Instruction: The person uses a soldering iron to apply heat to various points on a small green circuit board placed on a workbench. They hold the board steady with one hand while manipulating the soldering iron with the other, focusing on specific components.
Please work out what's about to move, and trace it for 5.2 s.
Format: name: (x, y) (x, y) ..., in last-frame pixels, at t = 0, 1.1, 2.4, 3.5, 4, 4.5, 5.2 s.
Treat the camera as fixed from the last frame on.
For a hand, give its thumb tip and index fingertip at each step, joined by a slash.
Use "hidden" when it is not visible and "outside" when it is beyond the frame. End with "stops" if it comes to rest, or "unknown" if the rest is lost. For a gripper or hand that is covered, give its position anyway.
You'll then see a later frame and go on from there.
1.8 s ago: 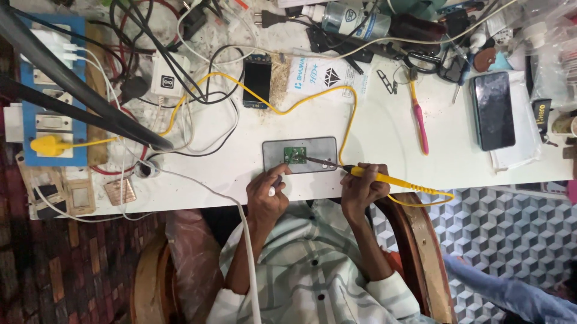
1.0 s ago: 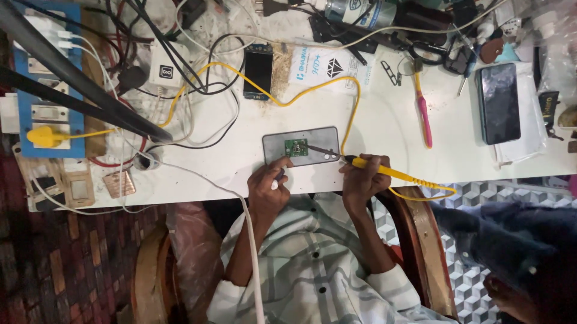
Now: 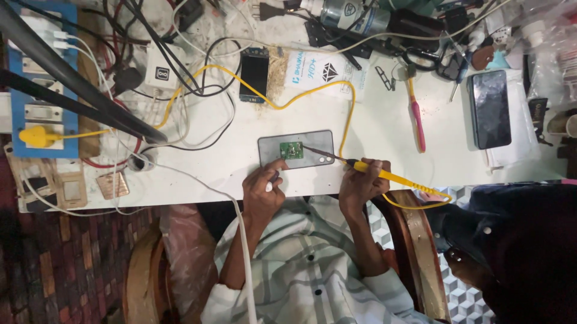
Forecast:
yellow soldering iron: (370, 168) (362, 178) (505, 150) (374, 160) (372, 164) stops
left hand: (272, 173)/(273, 171) (272, 174)/(280, 163) (275, 169)/(283, 158) (274, 172)/(280, 160) (274, 170)/(272, 168) (275, 171)/(280, 163) (275, 171)/(282, 161)
right hand: (379, 161)/(364, 165) (343, 162)/(345, 165) (518, 166)/(509, 138) (387, 154)/(373, 157) (382, 158)/(368, 162) stops

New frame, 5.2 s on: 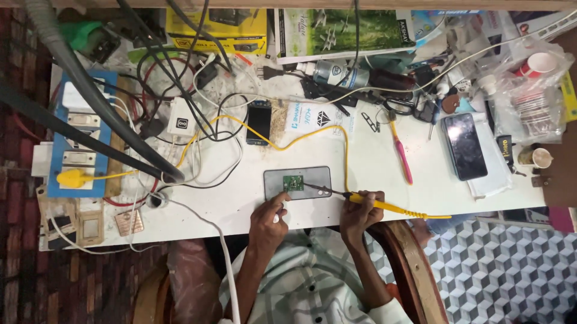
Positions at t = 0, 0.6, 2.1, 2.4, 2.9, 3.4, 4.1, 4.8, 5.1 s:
yellow soldering iron: (366, 201) (367, 200) (349, 178) (352, 185) (347, 201) (358, 202) (366, 200) (364, 202) (364, 194)
right hand: (372, 194)/(361, 198) (374, 194)/(363, 197) (330, 171)/(336, 175) (327, 176)/(334, 179) (322, 197)/(321, 184) (342, 191)/(345, 196) (365, 193)/(363, 196) (362, 193)/(362, 196) (364, 187)/(361, 190)

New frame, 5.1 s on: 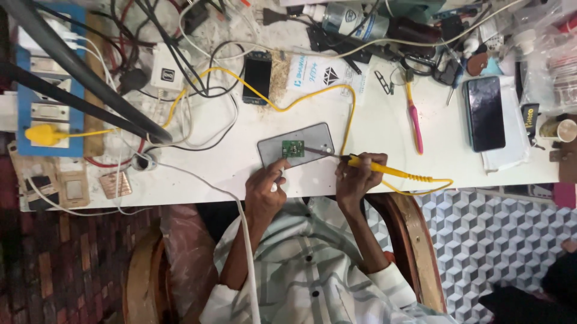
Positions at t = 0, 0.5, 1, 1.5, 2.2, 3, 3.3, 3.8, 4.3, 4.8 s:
yellow soldering iron: (368, 165) (367, 170) (371, 173) (368, 172) (369, 171) (358, 168) (350, 170) (350, 182) (354, 179) (362, 177)
small screwdriver with white cap: (275, 184) (276, 187) (277, 190) (276, 189) (277, 188) (278, 185) (270, 185) (257, 185) (262, 151) (266, 148)
left hand: (275, 176)/(282, 169) (277, 175)/(281, 173) (277, 172)/(277, 173) (277, 173)/(276, 174) (278, 173)/(277, 173) (279, 174)/(280, 172) (278, 173)/(279, 172) (267, 174)/(271, 163) (269, 176)/(277, 167) (284, 181)/(266, 145)
right hand: (369, 158)/(365, 160) (366, 161)/(361, 164) (374, 163)/(369, 164) (371, 163)/(364, 166) (370, 162)/(363, 166) (346, 158)/(346, 154) (336, 159)/(335, 148) (334, 168)/(334, 161) (340, 167)/(344, 162) (345, 162)/(349, 167)

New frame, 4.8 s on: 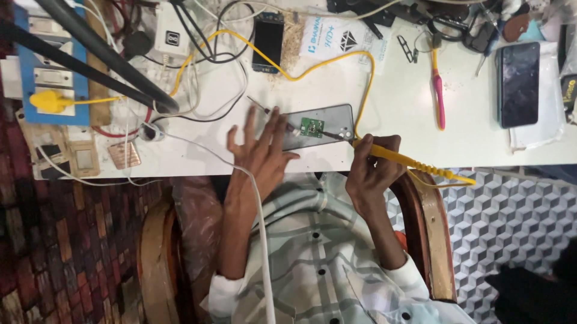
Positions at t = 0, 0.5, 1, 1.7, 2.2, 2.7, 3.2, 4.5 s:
yellow soldering iron: (384, 153) (386, 147) (380, 152) (388, 142) (377, 148) (392, 126) (386, 129) (384, 148)
grey phone back: (316, 127) (319, 123) (324, 118) (329, 125) (329, 125) (328, 122) (320, 124) (322, 121)
small screwdriver with white cap: (280, 121) (281, 112) (295, 116) (282, 122) (262, 121) hidden hidden (299, 106)
left hand: (298, 156)/(280, 118) (291, 144)/(298, 127) (281, 153)/(295, 134) (270, 136)/(251, 117) (287, 120)/(274, 90) (295, 141)/(300, 98) (306, 144)/(313, 111) (300, 109)/(296, 103)
right hand: (366, 137)/(370, 142) (365, 136)/(366, 139) (351, 143)/(361, 138) (360, 136)/(369, 135) (352, 146)/(354, 142) (365, 123)/(370, 121) (355, 128)/(362, 124) (358, 137)/(366, 136)

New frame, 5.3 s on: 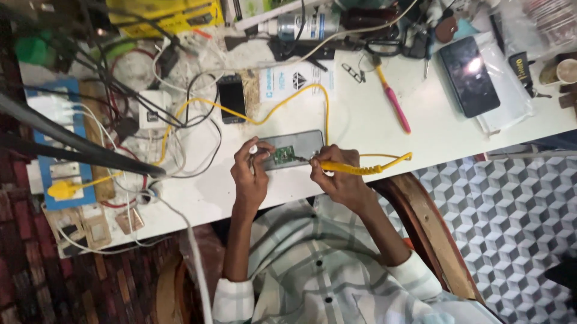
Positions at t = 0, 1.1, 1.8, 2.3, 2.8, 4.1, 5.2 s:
yellow soldering iron: (338, 167) (381, 152) (367, 162) (368, 166) (364, 168) (363, 173) (366, 166)
small green circuit board: (284, 155) (277, 166) (275, 164) (266, 154) (261, 158) (273, 160) (272, 153)
small screwdriver with white cap: (255, 152) (260, 164) (258, 164) (265, 168) (267, 168) (266, 175) (269, 177)
left hand: (259, 153)/(254, 138) (264, 165)/(257, 149) (268, 166)/(252, 147) (269, 169)/(256, 154) (270, 169)/(258, 153) (272, 178)/(261, 156) (272, 181)/(262, 162)
right hand: (311, 164)/(320, 160) (381, 143)/(375, 146) (368, 153)/(362, 158) (367, 155)/(362, 164) (362, 157)/(359, 163) (363, 158)/(359, 167) (365, 159)/(360, 168)

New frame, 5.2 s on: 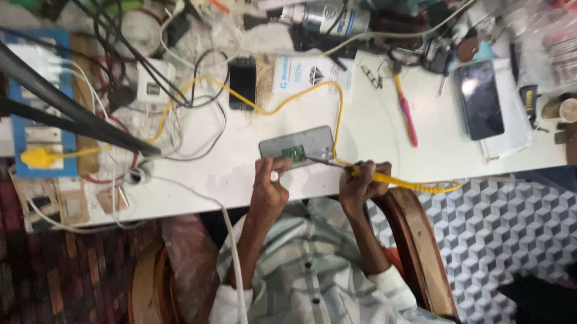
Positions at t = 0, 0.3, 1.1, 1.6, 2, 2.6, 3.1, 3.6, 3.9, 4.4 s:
yellow soldering iron: (371, 175) (367, 172) (369, 184) (379, 167) (371, 158) (382, 163) (376, 167) (374, 168) (371, 171) (363, 172)
right hand: (372, 168)/(365, 176) (361, 157)/(359, 167) (355, 160)/(357, 166) (384, 157)/(381, 160) (365, 150)/(363, 145) (383, 153)/(375, 162) (380, 158)/(369, 167) (377, 157)/(366, 165) (372, 160)/(364, 166) (350, 157)/(355, 160)

